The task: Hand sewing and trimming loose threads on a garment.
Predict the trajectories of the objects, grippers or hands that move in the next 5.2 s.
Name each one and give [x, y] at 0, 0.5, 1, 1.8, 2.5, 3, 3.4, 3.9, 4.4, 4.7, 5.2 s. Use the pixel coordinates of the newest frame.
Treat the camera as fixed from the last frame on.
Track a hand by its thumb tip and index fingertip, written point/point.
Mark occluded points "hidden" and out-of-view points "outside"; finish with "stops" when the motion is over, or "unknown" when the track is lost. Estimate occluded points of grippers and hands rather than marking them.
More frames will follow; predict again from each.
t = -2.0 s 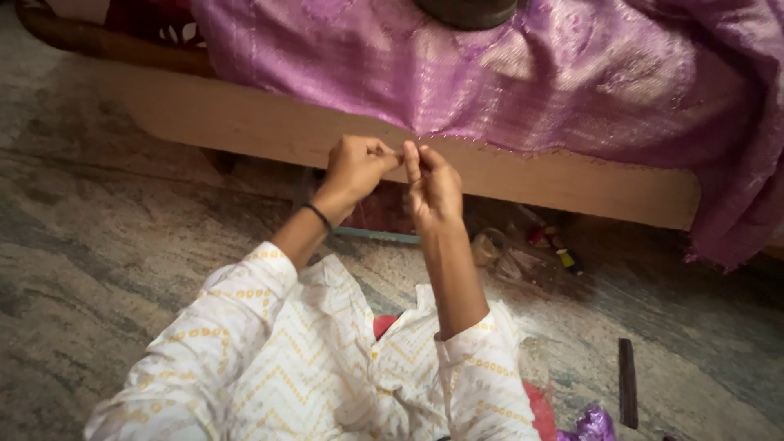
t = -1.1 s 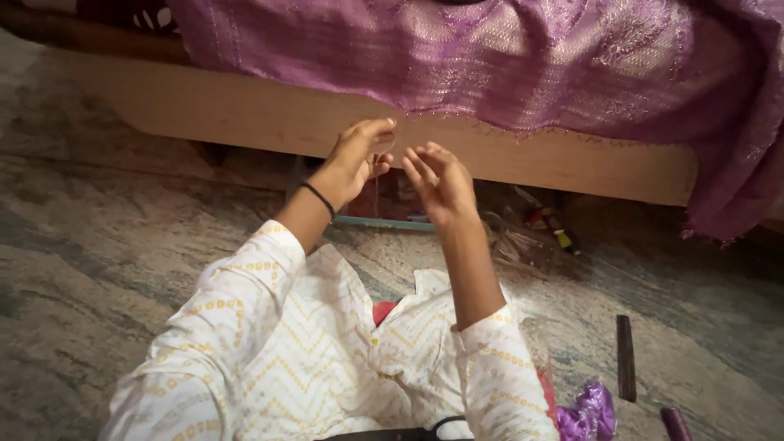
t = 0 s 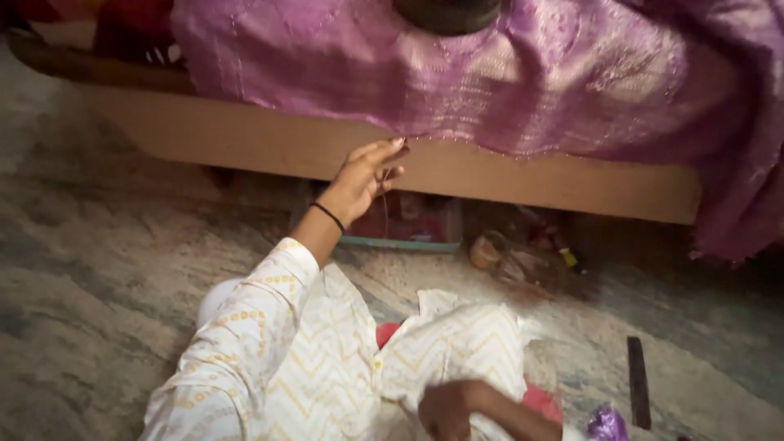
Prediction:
black scissors: hidden hidden hidden [469, 189] [466, 228] [387, 408] outside stops
purple silk saree: [490, 80] [490, 80] [490, 80] [490, 80] [490, 80] [472, 69] [478, 74] [479, 81] [484, 88] [491, 81] [486, 77]
thin purple thread: [385, 202] [375, 196] [369, 189] [381, 134] [380, 168] [380, 193] [372, 190] [391, 190] [396, 193] [397, 195] [406, 195]
left hand: [393, 144]/[398, 144] [384, 132]/[384, 133] [380, 127]/[379, 129] [385, 134]/[389, 137] [373, 135]/[367, 131] [396, 121]/[379, 130] [398, 121]/[395, 126] [413, 120]/[409, 124] [414, 123]/[405, 127] [419, 129]/[411, 131] [418, 126]/[411, 133]

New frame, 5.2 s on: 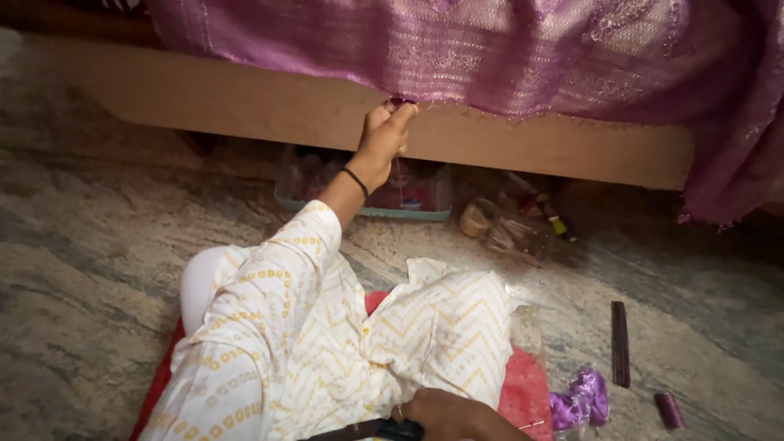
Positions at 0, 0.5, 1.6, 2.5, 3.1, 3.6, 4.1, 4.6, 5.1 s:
left hand: [414, 107]/[406, 115] [412, 98]/[400, 109] [422, 97]/[414, 109] [422, 126]/[419, 127] [427, 119]/[421, 126] [428, 129]/[424, 136] [438, 142]/[435, 150] [437, 149]/[430, 161] [438, 151]/[434, 157]
right hand: [418, 438]/[401, 426] outside/[400, 423] [405, 431]/[394, 430] outside/[259, 412] unknown

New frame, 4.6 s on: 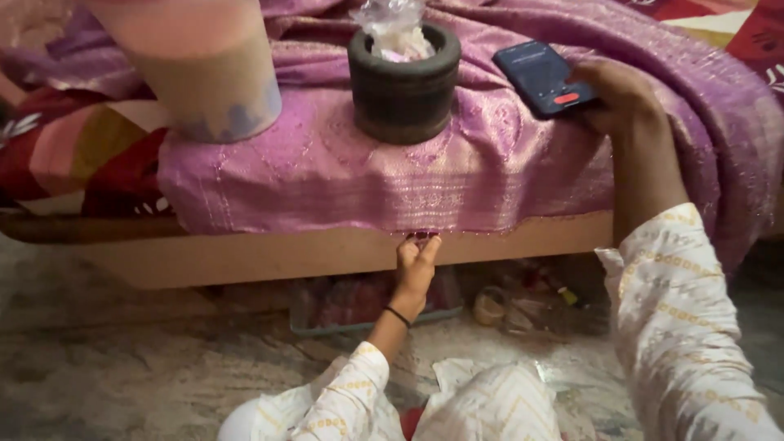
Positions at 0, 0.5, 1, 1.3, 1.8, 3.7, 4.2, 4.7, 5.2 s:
black smartphone: [544, 78] [522, 79] stops
left hand: [436, 239]/[432, 252] [437, 242]/[435, 247] [397, 276]/[402, 272] [313, 307]/[315, 302] [315, 329]/[319, 330] unknown
right hand: [574, 71]/[568, 70] [562, 50]/[563, 69] [437, 298]/[429, 298] [455, 376]/[450, 381] [525, 365]/[533, 366] [503, 110]/[593, 81] [516, 102]/[575, 86] [605, 104]/[590, 88] [480, 297]/[482, 290]

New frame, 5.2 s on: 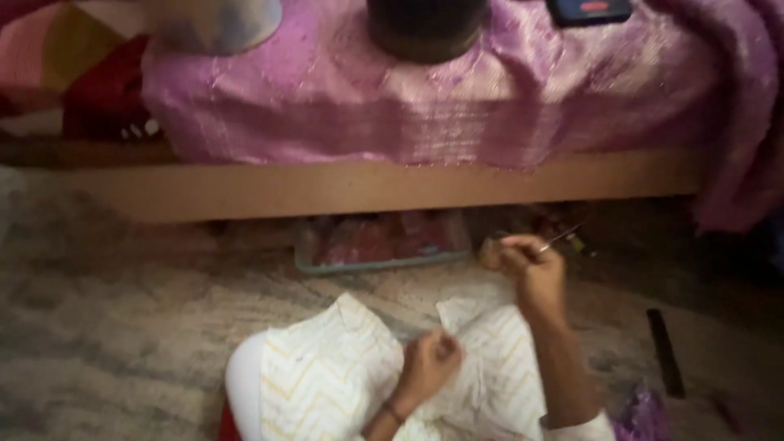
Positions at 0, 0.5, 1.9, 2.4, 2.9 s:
thin purple thread: hidden [436, 275] [422, 276] [422, 277] [427, 258]
thin metal needle: [561, 235] [448, 276] [429, 278] [425, 276] [433, 257]
left hand: [460, 349]/[455, 348] [417, 276]/[428, 270] [413, 276]/[428, 272] [415, 279]/[422, 276] [418, 270]/[419, 264]
right hand: [503, 251]/[505, 244] [463, 270]/[467, 264] [431, 288]/[430, 277] [428, 281]/[427, 271] [443, 254]/[442, 243]

